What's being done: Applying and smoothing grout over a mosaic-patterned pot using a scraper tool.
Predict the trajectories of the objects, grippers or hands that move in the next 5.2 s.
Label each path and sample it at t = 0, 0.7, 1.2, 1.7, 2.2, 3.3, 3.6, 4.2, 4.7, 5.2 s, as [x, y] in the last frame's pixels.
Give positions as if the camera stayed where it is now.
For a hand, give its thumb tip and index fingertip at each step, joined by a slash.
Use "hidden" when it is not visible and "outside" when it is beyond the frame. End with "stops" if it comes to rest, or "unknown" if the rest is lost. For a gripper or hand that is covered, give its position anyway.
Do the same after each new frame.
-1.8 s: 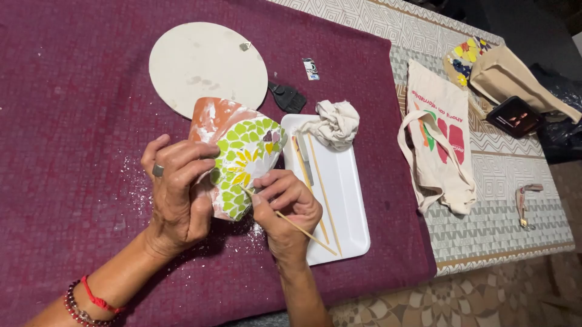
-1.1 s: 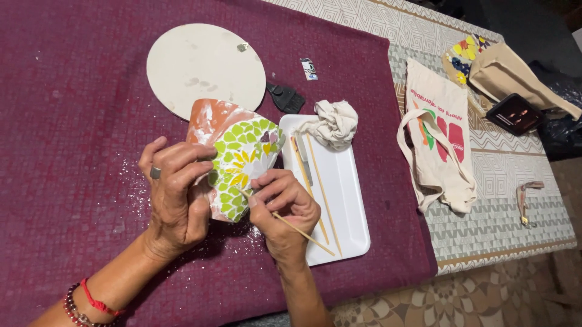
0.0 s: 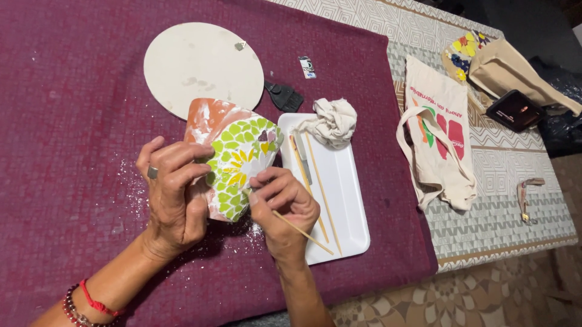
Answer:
thin wooden skewer: [287, 222] [281, 225] [281, 219] [284, 219] [288, 218] [273, 233] [233, 270] [229, 265] [234, 271] [258, 171]
left hand: [197, 186]/[209, 173] [194, 186]/[206, 171] [195, 187]/[205, 172] [194, 186]/[206, 172] [195, 186]/[205, 172] [202, 186]/[211, 173] [198, 189]/[204, 173] [200, 190]/[205, 174] [213, 191]/[234, 166] [235, 212]/[240, 173]
right hand: [250, 194]/[265, 209] [238, 202]/[260, 217] [242, 201]/[261, 213] [241, 201]/[265, 214] [245, 203]/[269, 214] [233, 207]/[255, 223] [218, 225]/[224, 247] [218, 232]/[218, 237] [223, 230]/[222, 239] [248, 181]/[251, 142]

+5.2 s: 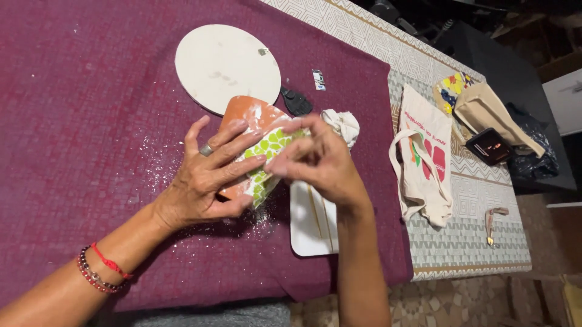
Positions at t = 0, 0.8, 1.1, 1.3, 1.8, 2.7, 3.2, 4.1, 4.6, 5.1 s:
thin wooden skewer: [284, 159] [280, 133] [269, 137] [272, 133] [269, 134] [269, 131] [268, 132] [263, 149] [263, 147] [267, 133]
left hand: [253, 195]/[265, 160] [246, 182]/[262, 151] [247, 184]/[262, 153] [246, 182]/[262, 149] [246, 183]/[253, 154] stops
right hand: [274, 166]/[281, 134] [274, 136]/[264, 127] [265, 138]/[269, 86] [266, 132]/[283, 71] [261, 129]/[278, 70] [262, 130]/[280, 73] [262, 129]/[281, 73] [255, 150]/[260, 100] [257, 147]/[265, 90] [260, 133]/[279, 73]

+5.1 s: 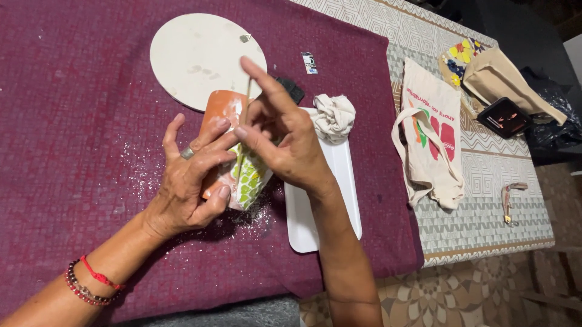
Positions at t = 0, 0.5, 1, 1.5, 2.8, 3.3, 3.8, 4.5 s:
thin wooden skewer: [244, 130] [228, 155] [237, 148] [228, 160] [244, 121] [237, 110] [222, 102] [227, 98]
left hand: [227, 184]/[235, 157] [225, 186]/[233, 155] [228, 186]/[233, 158] [224, 183]/[234, 153] [233, 189]/[215, 132] [233, 190]/[212, 132] [237, 188]/[213, 132] [238, 189]/[213, 132]
right hand: [237, 130]/[249, 63] [221, 157]/[213, 99] [231, 146]/[232, 89] [222, 156]/[223, 101] [238, 118]/[254, 49] [231, 107]/[240, 33] [218, 101]/[208, 29] [221, 96]/[218, 29]

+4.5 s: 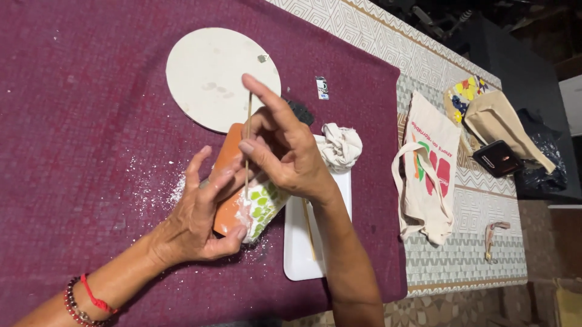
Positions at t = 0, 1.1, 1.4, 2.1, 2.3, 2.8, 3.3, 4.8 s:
thin wooden skewer: [248, 144] [255, 146] [253, 149] [254, 160] [260, 179] [257, 277] [249, 259] [246, 271]
left hand: [244, 224]/[230, 174] [243, 223]/[235, 176] [244, 225]/[233, 173] [245, 225]/[240, 183] [244, 226]/[244, 193] [247, 226]/[239, 187] [239, 220]/[251, 184] [249, 236]/[249, 217]
right hand: [242, 142]/[249, 79] [249, 145]/[258, 84] [246, 147]/[252, 86] [245, 159]/[260, 87] [248, 182]/[256, 144] [243, 269]/[250, 273] [235, 243]/[236, 244] [237, 250]/[240, 270]

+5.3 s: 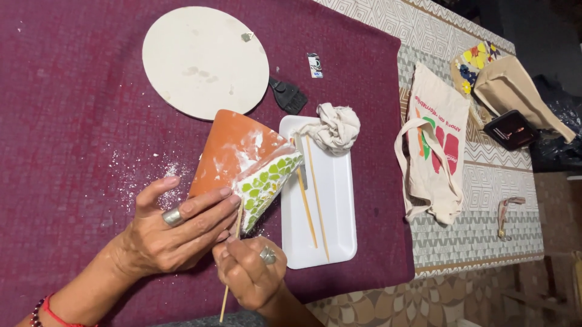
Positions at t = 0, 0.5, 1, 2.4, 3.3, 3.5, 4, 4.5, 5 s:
thin wooden skewer: [232, 262] [233, 265] [241, 262] [247, 253] [248, 249] [247, 260] stops
right hand: [228, 242]/[234, 268] [230, 246]/[237, 276] [237, 243]/[245, 267] [242, 229]/[247, 254] [237, 228]/[248, 253] [243, 241]/[251, 266] [241, 237]/[248, 260] [240, 234]/[248, 257] [239, 232]/[248, 255]

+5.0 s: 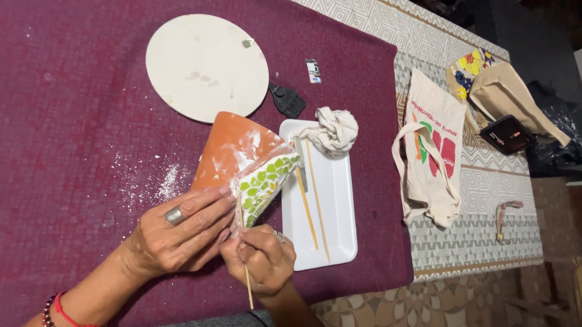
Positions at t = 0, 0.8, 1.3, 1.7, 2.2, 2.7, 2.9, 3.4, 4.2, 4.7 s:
thin wooden skewer: [246, 255] [248, 258] [247, 258] [245, 257] [250, 259] [250, 254] [250, 257] [252, 257] [254, 259] [273, 247]
left hand: [226, 232]/[231, 214] [228, 233]/[236, 215] [226, 231]/[231, 216] [228, 235]/[231, 218] [229, 234]/[232, 220] [232, 238]/[234, 220] [232, 240]/[236, 221] [233, 239]/[236, 221] [237, 230]/[237, 215] [247, 231]/[236, 217]
right hand: [238, 232]/[247, 254] [247, 237]/[255, 262] [243, 239]/[252, 262] [238, 233]/[248, 257] [248, 236]/[257, 260] [244, 231]/[255, 255] [244, 233]/[253, 255] [251, 230]/[258, 255] [248, 236]/[263, 262] [262, 225]/[272, 243]

